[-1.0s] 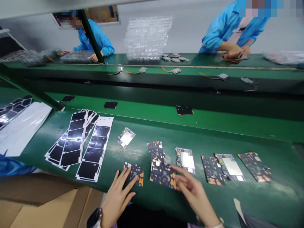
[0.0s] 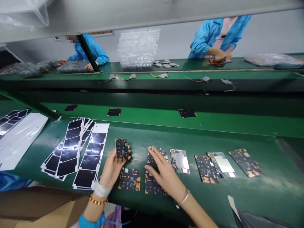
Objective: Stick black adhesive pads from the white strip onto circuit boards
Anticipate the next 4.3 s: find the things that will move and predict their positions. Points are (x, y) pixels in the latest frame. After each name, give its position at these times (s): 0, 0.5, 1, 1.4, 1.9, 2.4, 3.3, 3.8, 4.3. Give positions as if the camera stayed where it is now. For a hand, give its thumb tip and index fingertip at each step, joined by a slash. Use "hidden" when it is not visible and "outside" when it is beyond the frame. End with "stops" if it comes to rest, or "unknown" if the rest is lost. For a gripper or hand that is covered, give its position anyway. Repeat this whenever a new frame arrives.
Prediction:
dark circuit board: (122, 150) (135, 151) stops
dark circuit board: (180, 161) (180, 161) (188, 161) (181, 157) stops
dark circuit board: (207, 169) (207, 169) (207, 169) (207, 169) (211, 173) (190, 188) (186, 195) stops
dark circuit board: (222, 165) (222, 165) (222, 165) (222, 165) (222, 165) (222, 160) (215, 162) (212, 163) (212, 163)
dark circuit board: (245, 162) (245, 162) (245, 162) (245, 162) (245, 162) (245, 162) (245, 162) (232, 179) (219, 197)
left hand: (117, 148)/(124, 145) (125, 169)/(127, 164) (162, 180)/(162, 162) (152, 181)/(156, 166) (184, 182)/(186, 169) (202, 212)/(207, 193) unknown
right hand: (148, 166)/(147, 148) (152, 157)/(149, 150) (183, 166)/(173, 152) (185, 156)/(176, 149) (206, 193)/(201, 175) (220, 166)/(222, 157) unknown

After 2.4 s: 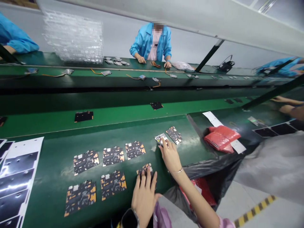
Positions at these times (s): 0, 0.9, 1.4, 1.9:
dark circuit board: (145, 172) (142, 180) stops
dark circuit board: (162, 141) (158, 143) (156, 145) (156, 145)
dark circuit board: (174, 135) (174, 135) (169, 151) (163, 169)
white backing strip: (14, 184) (14, 184) (14, 184) (4, 198)

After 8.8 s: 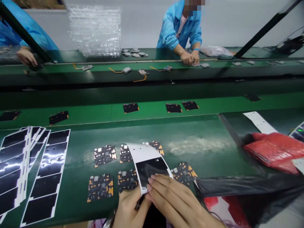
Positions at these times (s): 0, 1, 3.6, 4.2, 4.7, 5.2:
dark circuit board: (155, 149) (155, 149) (155, 149) (151, 146) (152, 109) (152, 109)
white backing strip: (150, 168) (145, 165) hidden hidden (121, 174) (140, 163)
black adhesive pad: (152, 170) (152, 174) (153, 149) (151, 147) (152, 110) (152, 110)
black adhesive pad: hidden hidden hidden hidden (125, 189) (142, 169)
left hand: (146, 193)/(153, 191) (140, 186)/(143, 169) unknown
right hand: (160, 205)/(147, 192) (165, 216)/(159, 195) (155, 146)/(160, 147) (148, 168)/(150, 149) (142, 149)/(136, 139) (143, 196)/(132, 184)

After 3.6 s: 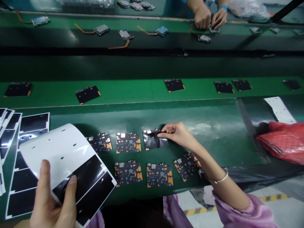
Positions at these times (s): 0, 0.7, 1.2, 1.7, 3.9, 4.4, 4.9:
dark circuit board: (155, 139) (153, 137) (163, 87) stops
dark circuit board: (187, 166) (187, 166) (187, 166) (187, 166) (162, 142) stops
white backing strip: hidden hidden (114, 179) (142, 169) hidden (130, 144) (99, 145)
black adhesive pad: (155, 141) (153, 138) (163, 88) stops
black adhesive pad: hidden hidden (120, 201) (145, 178) hidden (150, 169) (164, 143)
black adhesive pad: hidden hidden outside hidden hidden hidden (112, 166)
right hand: (158, 135)/(162, 136) (147, 159)/(151, 137) (143, 148)/(135, 130) (144, 210)/(130, 207) (163, 153)/(160, 141) (162, 164)/(168, 172) (172, 140)/(176, 145)

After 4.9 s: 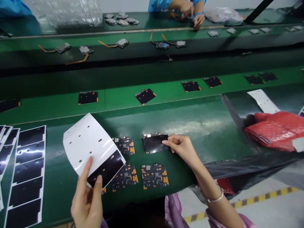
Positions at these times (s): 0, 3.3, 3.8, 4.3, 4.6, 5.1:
dark circuit board: (155, 142) (153, 144) (151, 94) (159, 97) stops
white backing strip: (93, 151) hidden (102, 174) (122, 157) (120, 154) (116, 148)
black adhesive pad: (156, 144) (152, 146) (151, 94) (159, 97) stops
black adhesive pad: (106, 170) hidden (107, 196) (129, 179) (128, 176) (128, 168)
right hand: (163, 140)/(168, 145) (158, 158)/(164, 138) (145, 106)/(148, 100) (143, 162)/(146, 144) (132, 209)/(119, 205) (135, 190)/(127, 188)

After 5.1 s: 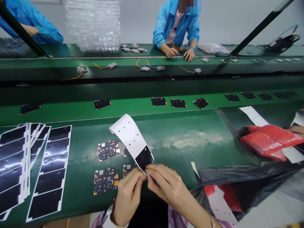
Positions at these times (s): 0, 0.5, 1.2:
white backing strip: (134, 142) (128, 151) (130, 151)
black adhesive pad: (144, 158) (155, 157) (141, 173)
left hand: (142, 175)/(147, 183) (126, 173)/(106, 158) (129, 182)/(133, 169)
right hand: (151, 174)/(145, 172) (170, 154)/(168, 158) (153, 167)/(155, 163)

